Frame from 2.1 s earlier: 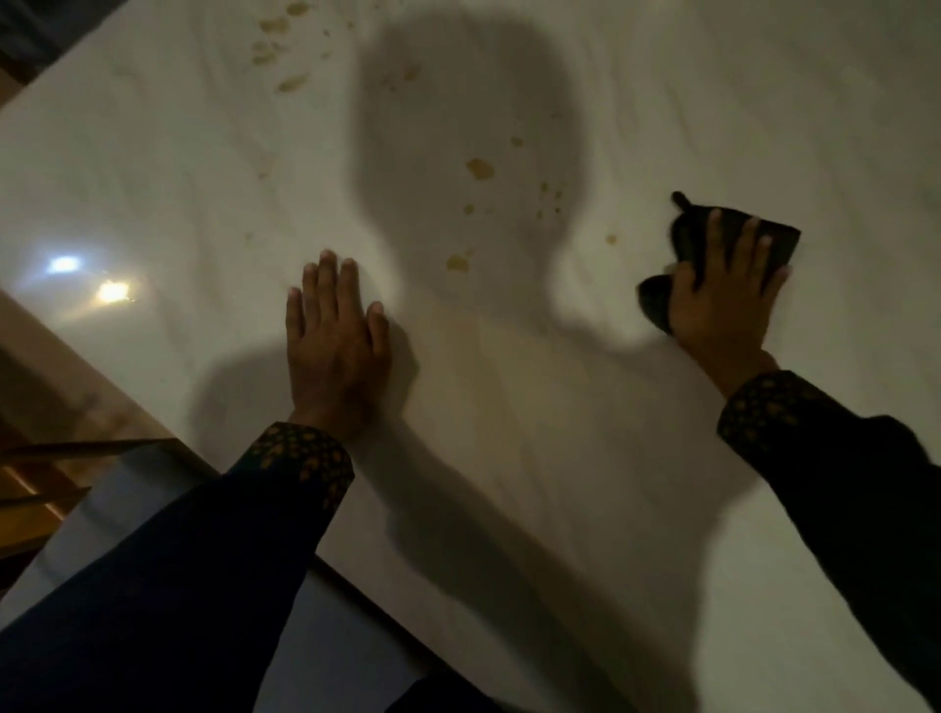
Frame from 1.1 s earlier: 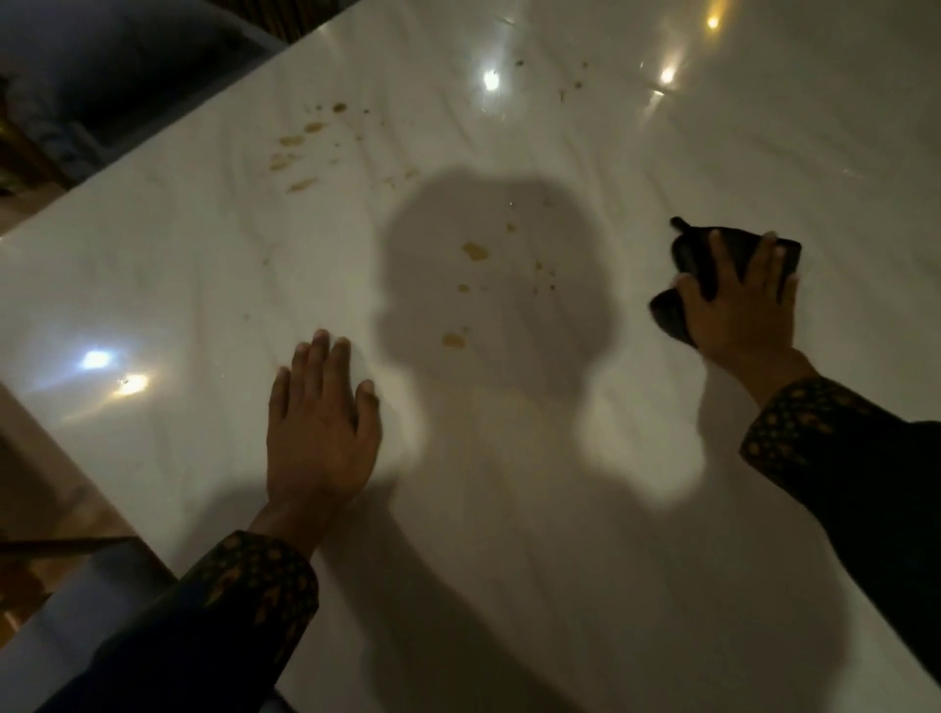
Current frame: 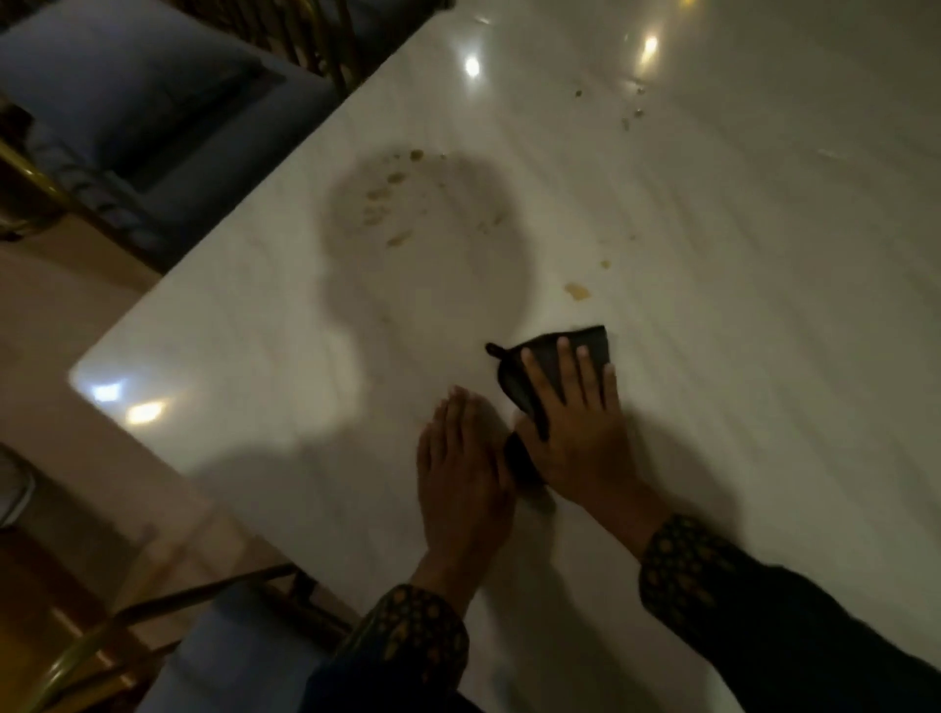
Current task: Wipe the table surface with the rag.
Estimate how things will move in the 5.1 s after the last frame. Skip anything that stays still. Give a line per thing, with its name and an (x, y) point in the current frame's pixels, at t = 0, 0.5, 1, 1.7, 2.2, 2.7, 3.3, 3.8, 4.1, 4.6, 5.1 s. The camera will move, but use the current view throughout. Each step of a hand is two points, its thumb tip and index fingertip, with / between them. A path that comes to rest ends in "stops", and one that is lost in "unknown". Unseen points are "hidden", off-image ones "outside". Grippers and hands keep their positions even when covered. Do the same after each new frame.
black rag: (551, 388) (587, 382) (489, 356) (325, 350) (590, 295) (561, 358) (490, 325) (542, 285) (408, 280) (367, 317) (292, 214)
left hand: (495, 443)/(470, 399) (210, 337)/(194, 305) (213, 342)/(198, 310) (213, 342)/(201, 307) (212, 335)/(201, 311) (314, 307)/(301, 288) (312, 302)/(300, 280) (310, 303)/(302, 282) (304, 315)/(303, 288) (218, 259)/(221, 231) (198, 242)/(220, 220)
right hand: (523, 417)/(535, 362) (538, 393)/(582, 354) (464, 376)/(483, 328) (284, 373)/(315, 315) (550, 289)/(595, 261) (525, 365)/(560, 324) (454, 343)/(480, 294) (488, 290)/(545, 260) (376, 295)/(408, 253) (317, 323)/(373, 296) (265, 223)/(296, 195)

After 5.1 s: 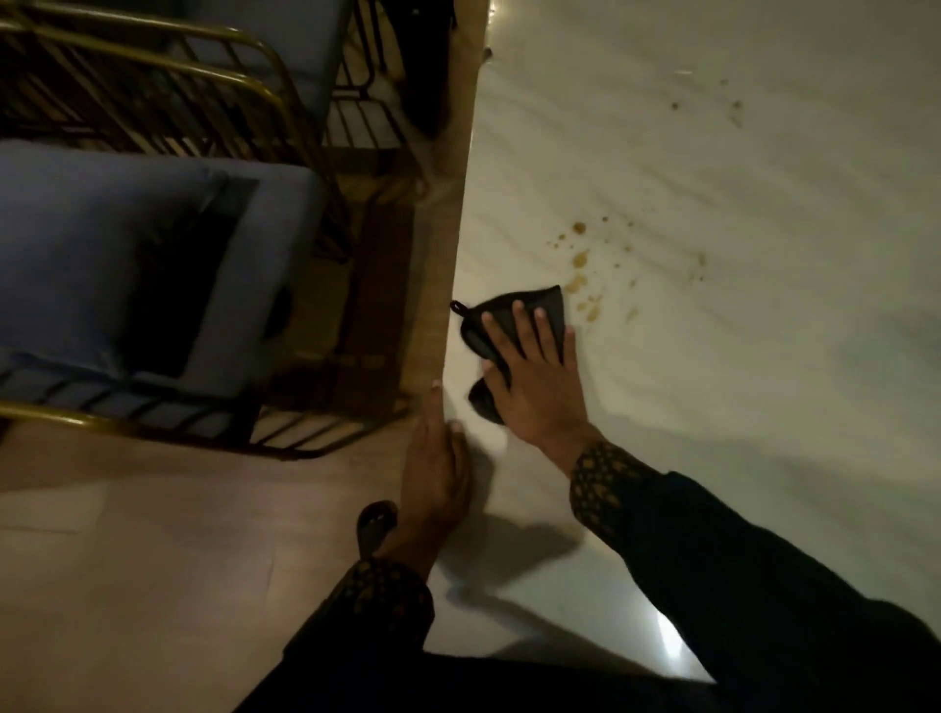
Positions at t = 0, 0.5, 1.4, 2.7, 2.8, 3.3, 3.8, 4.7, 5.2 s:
black rag: (512, 343) (567, 431) (643, 294) (603, 238) (657, 255) (584, 223) (633, 145) (705, 89) (730, 88)
left hand: (460, 422)/(438, 384) (467, 407)/(457, 341) (488, 309)/(509, 261) (555, 145)/(583, 114) (556, 146)/(584, 113) (556, 147)/(584, 113) (559, 140)/(578, 115) (585, 35)/(599, 22) (585, 33)/(599, 20)
right hand: (493, 365)/(497, 321) (524, 433)/(565, 400) (619, 287)/(651, 268) (579, 227)/(628, 225) (634, 235)/(684, 243) (550, 215)/(603, 210) (603, 139)/(643, 129) (679, 72)/(729, 80) (705, 74)/(750, 77)

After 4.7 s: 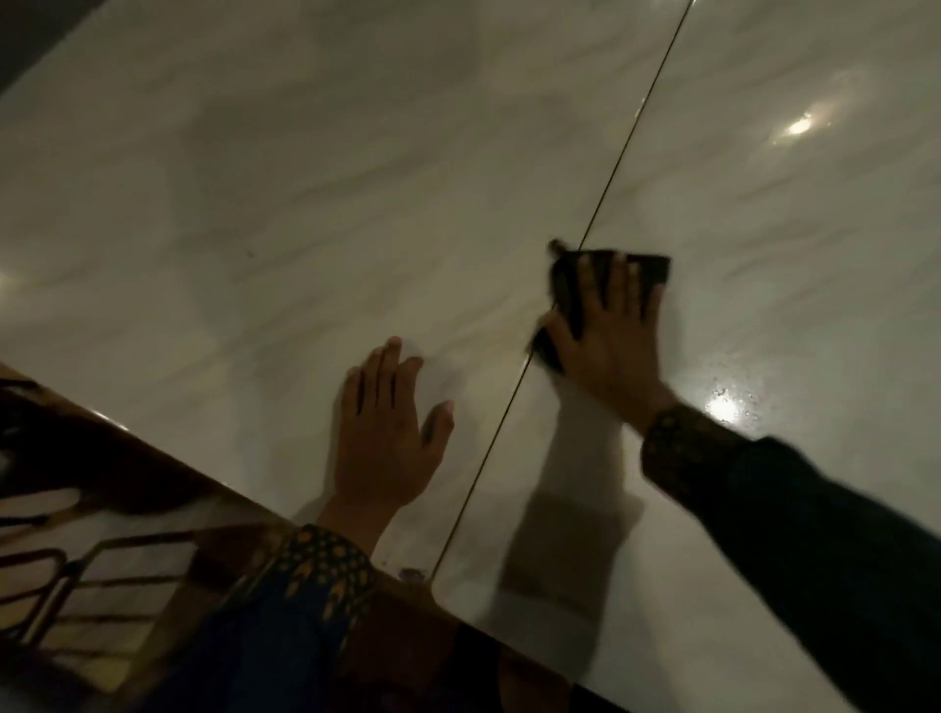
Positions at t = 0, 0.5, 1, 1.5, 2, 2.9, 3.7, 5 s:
black rag: (600, 300) (614, 275) (529, 431) (512, 376) (872, 507) (542, 407) (324, 208) (292, 333)
left hand: (442, 402)/(411, 362) (440, 402)/(410, 362) (435, 400)/(411, 361) (433, 400)/(412, 363) (434, 406)/(410, 364) (397, 517)/(384, 461) (121, 307)/(98, 280) (155, 308)/(117, 278)
right hand: (554, 313)/(592, 265) (575, 287)/(598, 241) (494, 462)/(513, 399) (465, 391)/(497, 337) (813, 492)/(884, 472) (492, 441)/(520, 375) (283, 232)/(310, 185) (251, 344)/(291, 287)

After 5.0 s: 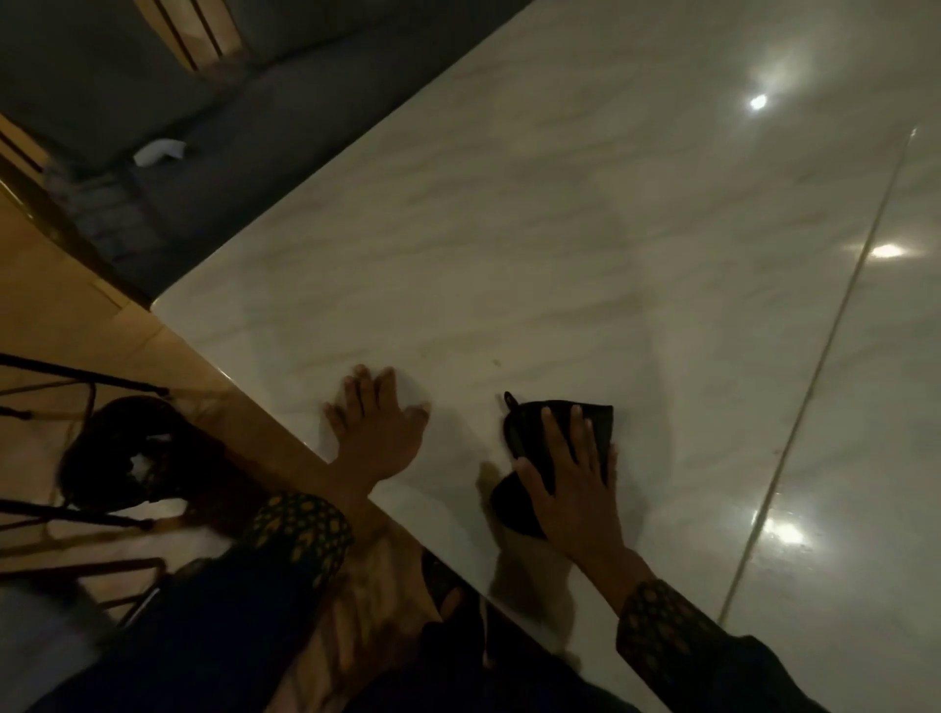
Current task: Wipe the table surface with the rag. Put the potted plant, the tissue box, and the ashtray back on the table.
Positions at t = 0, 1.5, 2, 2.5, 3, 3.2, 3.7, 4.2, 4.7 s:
black rag: (554, 456) (409, 503) (159, 431) outside outside outside outside outside outside
left hand: (421, 402)/(386, 366) (377, 502)/(343, 475) (133, 451)/(99, 422) outside outside outside outside outside outside
right hand: (521, 461)/(551, 410) (415, 481)/(405, 461) (152, 411)/(141, 353) outside outside outside outside outside outside

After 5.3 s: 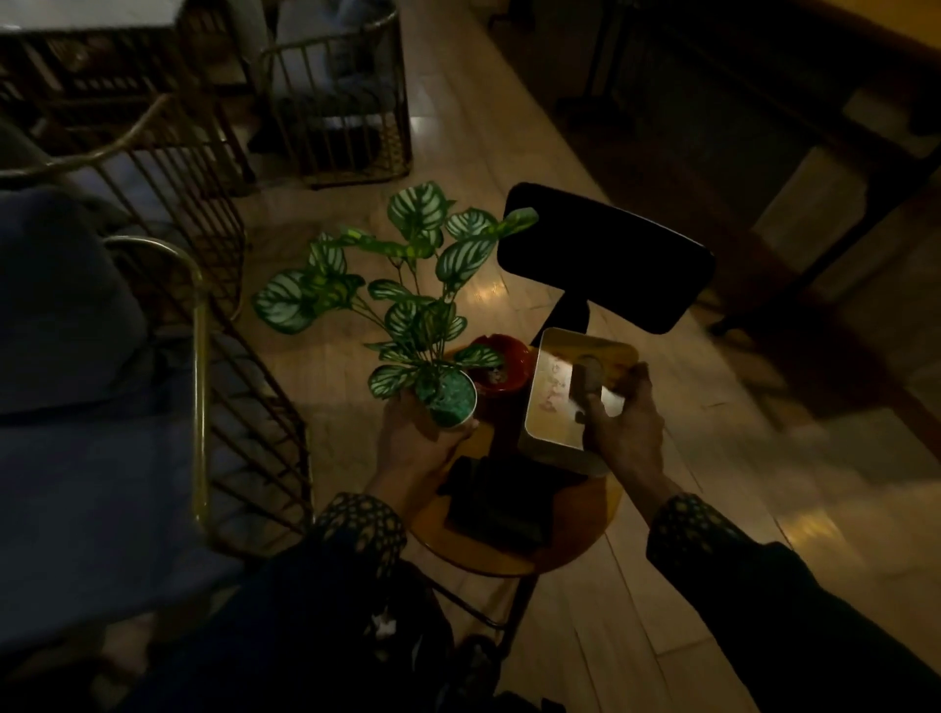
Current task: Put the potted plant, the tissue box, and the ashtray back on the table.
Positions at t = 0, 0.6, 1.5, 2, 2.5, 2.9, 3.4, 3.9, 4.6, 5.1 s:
leafy plant in white pot: (440, 384) (137, 595) hidden hidden hidden hidden hidden hidden hidden hidden
white tissue box with wooden lid: (579, 400) (387, 506) hidden hidden hidden hidden hidden hidden hidden hidden
left hand: (477, 429)/(428, 389) (207, 624)/(145, 615) unknown
right hand: (584, 385)/(629, 361) (381, 513)/(405, 435) unknown

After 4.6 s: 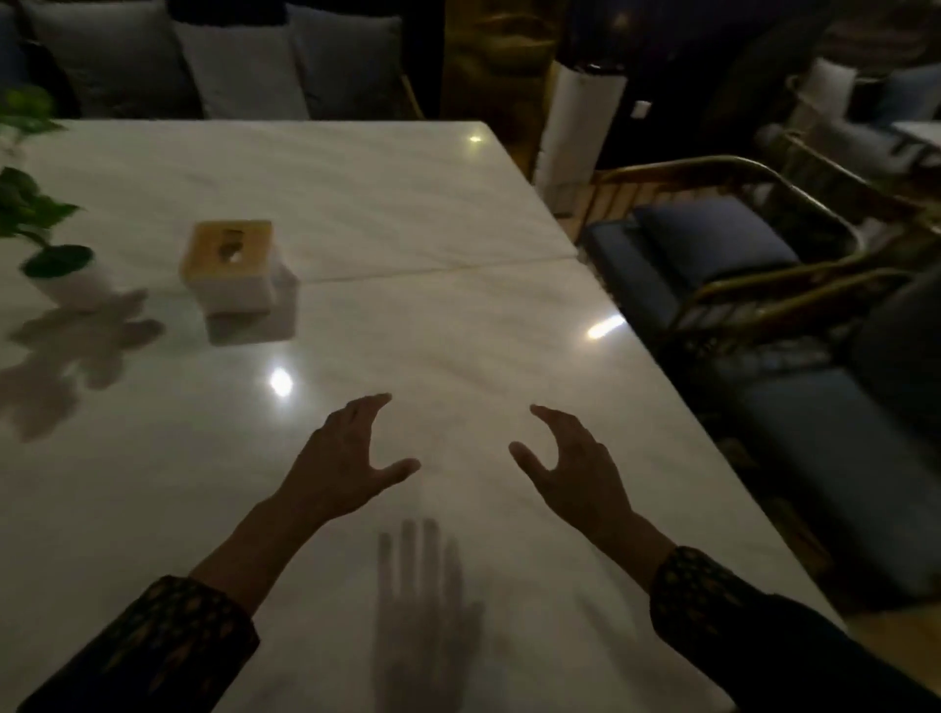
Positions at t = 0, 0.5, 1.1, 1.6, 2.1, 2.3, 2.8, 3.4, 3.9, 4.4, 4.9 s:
red ashtray: outside outside outside outside outside outside outside (896, 542) (513, 541) (267, 460) (125, 347)
left hand: (427, 465)/(389, 393) outside/(936, 661) outside outside outside outside outside (810, 608)/(771, 583) outside/(402, 694) (107, 626)/(90, 611) outside
right hand: (511, 443)/(532, 409) outside outside outside outside outside outside (935, 614)/outside (537, 634)/(515, 487) (258, 527)/(263, 403) (64, 383)/(124, 303)

